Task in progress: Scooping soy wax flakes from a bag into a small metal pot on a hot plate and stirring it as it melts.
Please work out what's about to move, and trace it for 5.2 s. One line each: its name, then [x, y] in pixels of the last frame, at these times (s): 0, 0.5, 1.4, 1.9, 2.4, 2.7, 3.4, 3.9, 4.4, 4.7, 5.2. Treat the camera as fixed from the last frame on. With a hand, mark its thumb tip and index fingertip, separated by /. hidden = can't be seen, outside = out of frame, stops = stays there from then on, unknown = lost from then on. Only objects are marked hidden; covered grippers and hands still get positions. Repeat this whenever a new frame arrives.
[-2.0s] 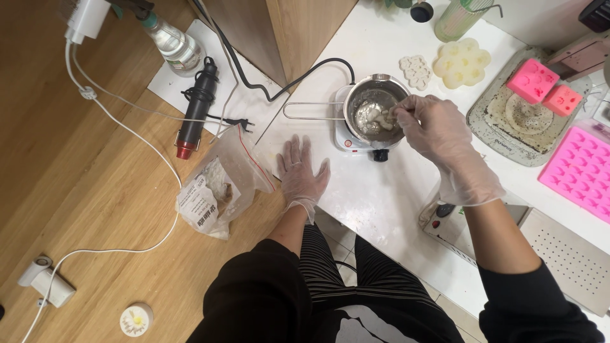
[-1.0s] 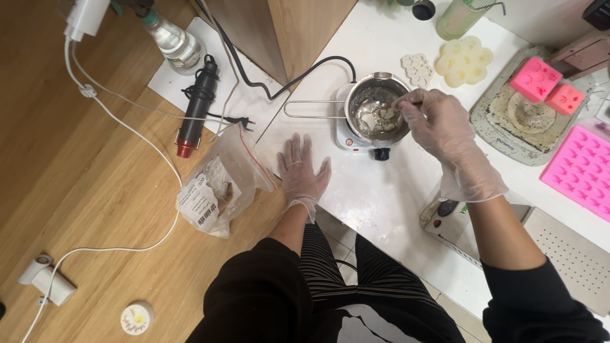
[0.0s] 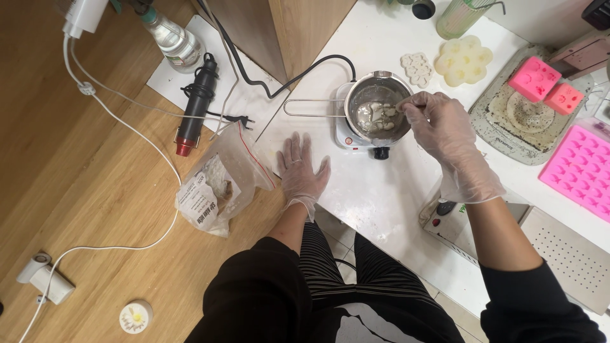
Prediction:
small metal stirring spoon: [395, 108] [397, 104] [396, 118] [395, 121] [394, 123] [404, 119] [394, 110] [395, 108] [394, 115] [389, 118] [399, 114]
right hand: [404, 109]/[403, 109] [405, 107]/[403, 107] [408, 112]/[404, 114] [406, 114]/[403, 117] [401, 124]/[399, 124] [408, 114]/[408, 117] [403, 112]/[401, 109] [402, 114]/[402, 110] [400, 120]/[401, 116] [397, 123]/[396, 119] [409, 115]/[408, 113]

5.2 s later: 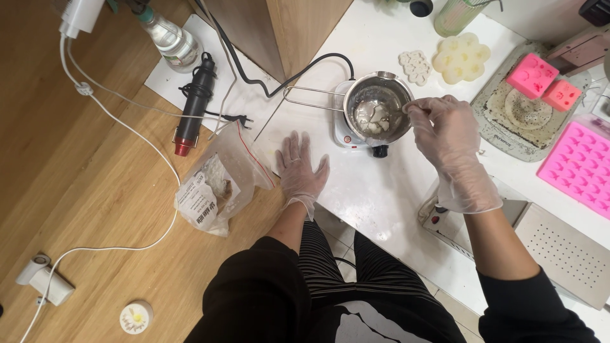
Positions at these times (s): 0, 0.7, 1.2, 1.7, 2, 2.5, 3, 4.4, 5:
small metal stirring spoon: [400, 111] [389, 114] [374, 107] [397, 109] [395, 99] [384, 109] [393, 102] [393, 118] [384, 115]
right hand: [410, 112]/[409, 111] [401, 112]/[400, 106] [384, 107]/[382, 104] [408, 105]/[408, 103] [407, 95]/[404, 94] [394, 109]/[390, 108] [403, 102]/[399, 101] [404, 119]/[405, 114] [396, 116]/[396, 114]

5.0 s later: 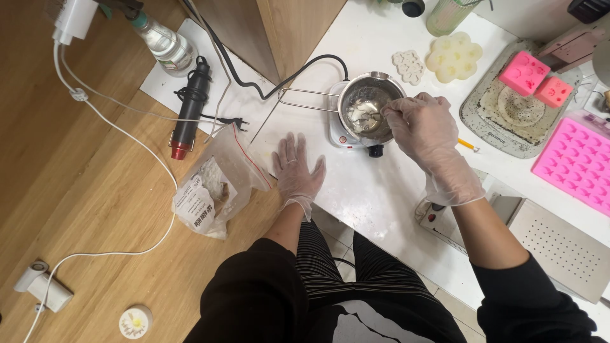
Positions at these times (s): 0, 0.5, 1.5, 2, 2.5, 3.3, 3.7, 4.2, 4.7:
small metal stirring spoon: [377, 113] [376, 114] [383, 116] [391, 111] [385, 121] [384, 115] [386, 111] [378, 115] [381, 115]

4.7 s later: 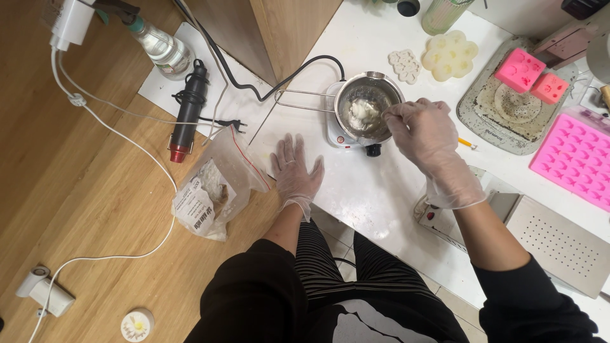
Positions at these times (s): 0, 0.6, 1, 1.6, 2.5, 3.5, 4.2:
small metal stirring spoon: [379, 116] [383, 105] [386, 114] [383, 113] [382, 109] [378, 143] [378, 143]
left hand: [322, 160]/[298, 136] [322, 160]/[298, 135] [321, 160]/[298, 136] [321, 160]/[298, 136] [322, 161]/[298, 136] [322, 161]/[298, 136] [393, 184]/[394, 153]
right hand: [389, 121]/[389, 117] [393, 108]/[391, 102] [394, 113]/[392, 110] [394, 115]/[392, 110] [391, 110]/[389, 106] [378, 175]/[389, 123] [388, 195]/[406, 174]

